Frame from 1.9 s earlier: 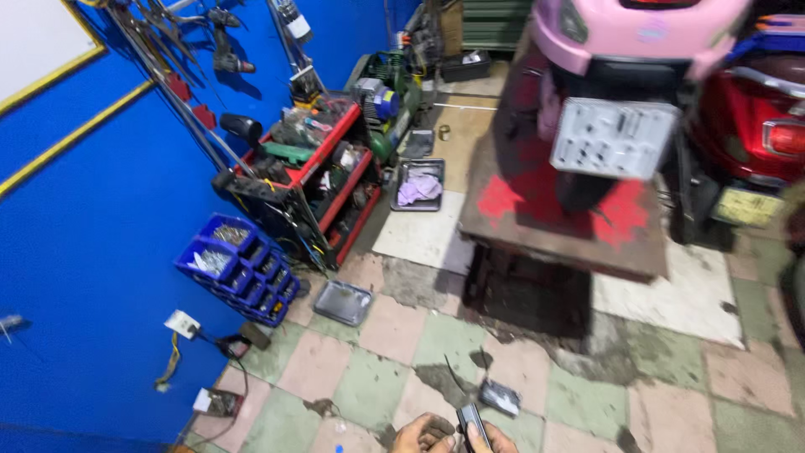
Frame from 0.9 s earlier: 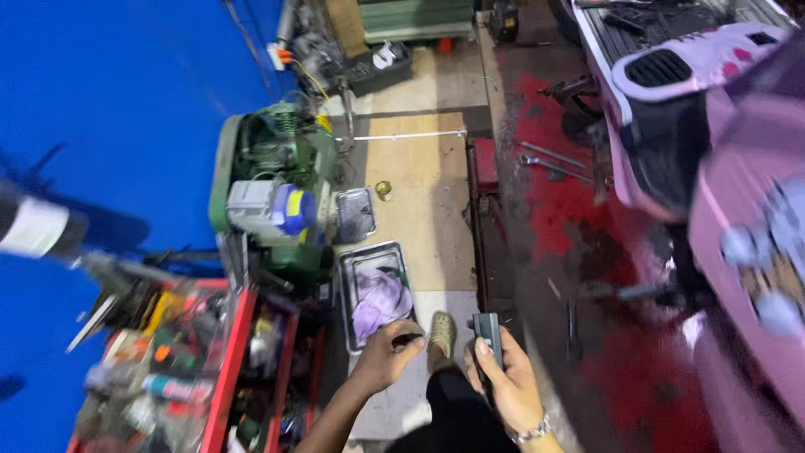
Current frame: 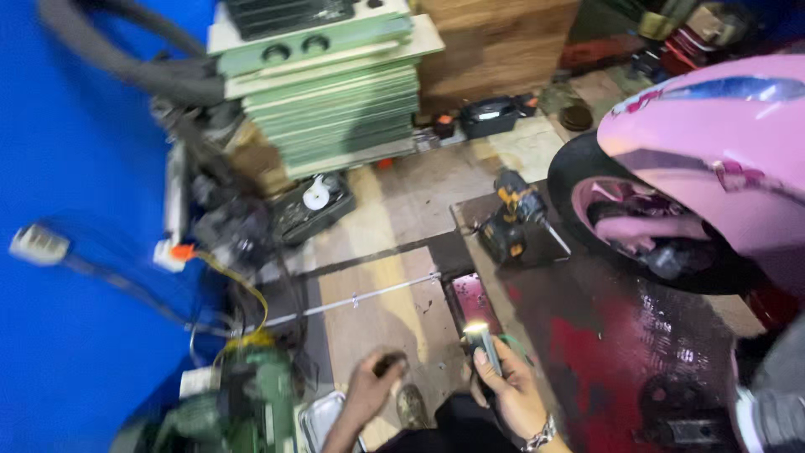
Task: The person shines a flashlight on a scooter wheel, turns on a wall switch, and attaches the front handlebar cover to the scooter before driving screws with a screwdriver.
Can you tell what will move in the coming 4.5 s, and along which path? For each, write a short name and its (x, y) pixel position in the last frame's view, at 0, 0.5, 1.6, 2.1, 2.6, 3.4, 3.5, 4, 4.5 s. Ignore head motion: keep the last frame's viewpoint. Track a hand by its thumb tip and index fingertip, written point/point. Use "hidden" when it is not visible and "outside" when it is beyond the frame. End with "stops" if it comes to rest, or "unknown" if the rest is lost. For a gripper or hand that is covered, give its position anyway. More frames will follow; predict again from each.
black rectangular flashlight: (483, 350) (488, 213) (589, 65) (633, 1) outside outside outside outside outside
scooter front wheel with pink rim: (648, 220) (648, 220) (690, 126) (631, 134) (642, 137) (643, 160) (645, 161) (652, 162) (655, 163)
left hand: (404, 365)/(404, 357) (440, 193)/(444, 191) (686, 80)/outside (654, 58)/(721, 89) (676, 38)/(732, 70) (664, 50)/(716, 89) stops
right hand: (480, 355)/(466, 347) (500, 208)/(482, 206) (590, 55)/(585, 76) (637, 3)/(629, 2) outside outside outside outside outside

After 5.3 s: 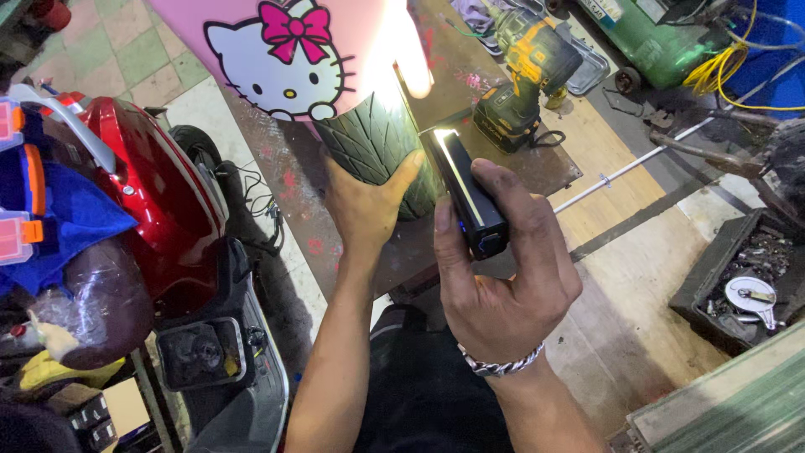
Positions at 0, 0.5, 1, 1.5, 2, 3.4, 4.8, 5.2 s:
scooter front wheel with pink rim: (375, 141) (375, 143) (375, 146) (379, 158) (396, 154) (392, 152) (393, 149) (381, 150)
left hand: (418, 157)/(342, 131) (420, 159)/(341, 134) (421, 171)/(342, 147) (438, 210)/(395, 185) (374, 83)/(342, 56) (368, 93)/(325, 63) (403, 114)/(324, 91) (381, 125)/(317, 82)

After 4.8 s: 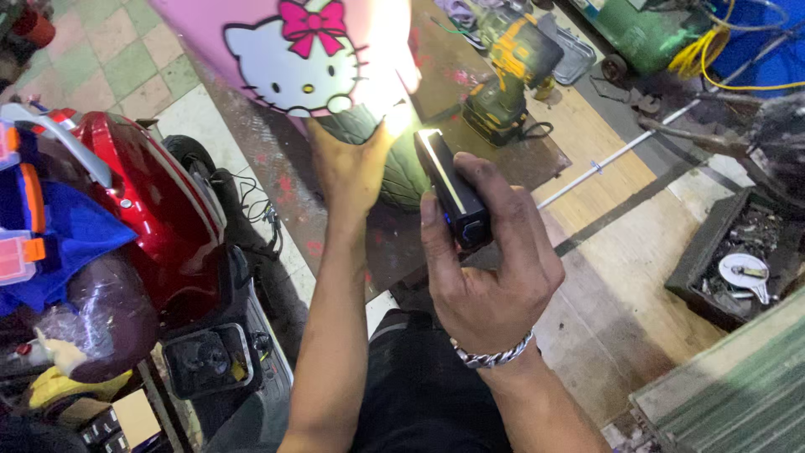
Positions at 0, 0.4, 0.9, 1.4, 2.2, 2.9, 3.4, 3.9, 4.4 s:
black rectangular flashlight: (452, 187) (453, 194) (447, 191) (443, 188) (435, 181) (432, 180) (430, 168) (411, 163) (383, 191)
scooter front wheel with pink rim: (387, 148) (375, 150) (368, 149) (365, 148) (367, 154) (376, 133) (363, 91) (347, 93) (345, 115)
left hand: (396, 114)/(318, 93) (375, 125)/(311, 85) (373, 129)/(297, 95) (394, 156)/(319, 123) (425, 208)/(383, 185) (437, 180)/(362, 167) (463, 165)/(404, 138) (429, 151)/(408, 128) (463, 192)/(429, 163)
right hand: (431, 195)/(471, 158) (433, 201)/(472, 159) (426, 198)/(464, 161) (422, 197)/(460, 165) (416, 188)/(449, 158) (413, 191)/(447, 160) (409, 174)/(443, 145) (393, 171)/(424, 143) (370, 202)/(396, 169)

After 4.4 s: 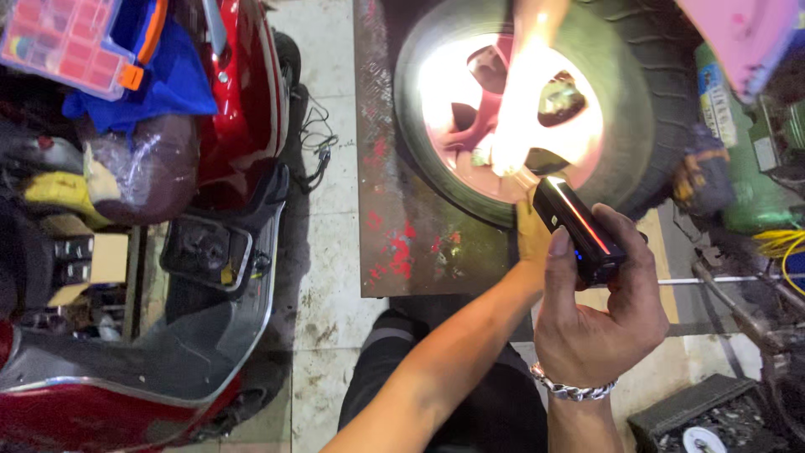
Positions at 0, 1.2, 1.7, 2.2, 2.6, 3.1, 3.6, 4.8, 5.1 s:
black rectangular flashlight: (579, 229) (564, 180) (610, 190) (622, 179) (642, 169) (624, 147) (635, 150) (653, 135) (656, 135)
scooter front wheel with pink rim: (528, 107) (527, 76) (469, 76) (531, 126) (532, 151) (564, 113) (604, 101) (570, 116) (572, 113)
left hand: (574, 225)/(557, 181) (506, 235)/(505, 231) (551, 208)/(503, 156) (561, 174)/(475, 131) (528, 190)/(454, 156) (515, 195)/(466, 151) (552, 177)/(490, 118) (542, 180)/(485, 131) (549, 177)/(491, 126)
right hand: (560, 235)/(604, 213) (539, 190)/(589, 181) (591, 193)/(641, 187) (608, 188)/(648, 160) (632, 197)/(669, 153) (609, 177)/(655, 127) (619, 175)/(663, 132) (629, 159)/(688, 128) (633, 161)/(694, 128)

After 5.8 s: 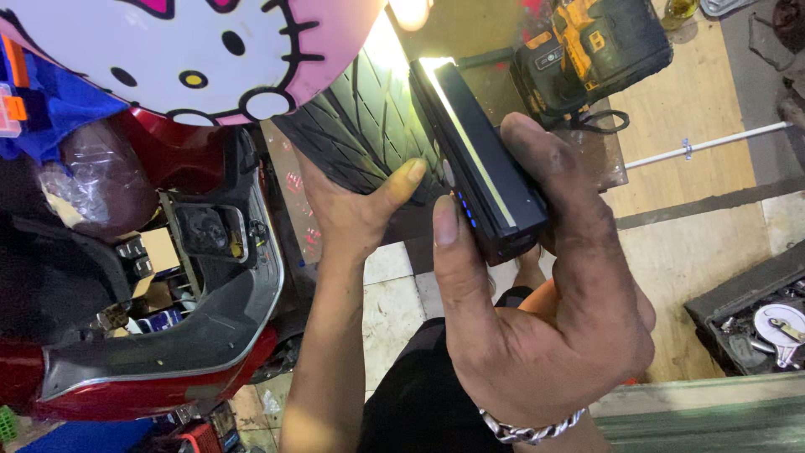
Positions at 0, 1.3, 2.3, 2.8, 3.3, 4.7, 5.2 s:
black rectangular flashlight: (477, 157) (529, 184) (541, 285) outside outside outside outside
scooter front wheel with pink rim: (365, 126) (355, 99) (373, 36) outside stops
left hand: (421, 168)/(339, 111) (361, 205)/(299, 122) (336, 183)/(262, 153) (453, 244)/(425, 226) (687, 203)/(673, 168) outside outside
right hand: (448, 208)/(542, 149) (500, 235)/(593, 150) (533, 311)/(565, 253) outside/(791, 187) outside outside outside

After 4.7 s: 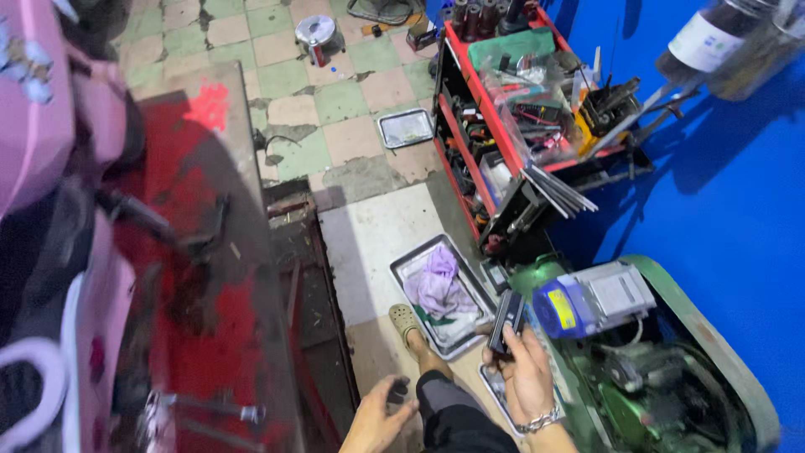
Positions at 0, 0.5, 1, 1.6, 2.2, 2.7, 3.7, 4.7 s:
black rectangular flashlight: (507, 323) (548, 174) hidden hidden hidden hidden hidden hidden
left hand: (412, 402)/(403, 379) (386, 310)/(375, 295) (366, 300)/(350, 288) outside outside outside (375, 381)/(362, 378) (388, 395)/(376, 389)
right hand: (508, 328)/(498, 322) (539, 181)/(545, 181) (382, 297)/(376, 292) outside/(287, 451) outside outside (334, 227)/(332, 217) (392, 326)/(392, 316)

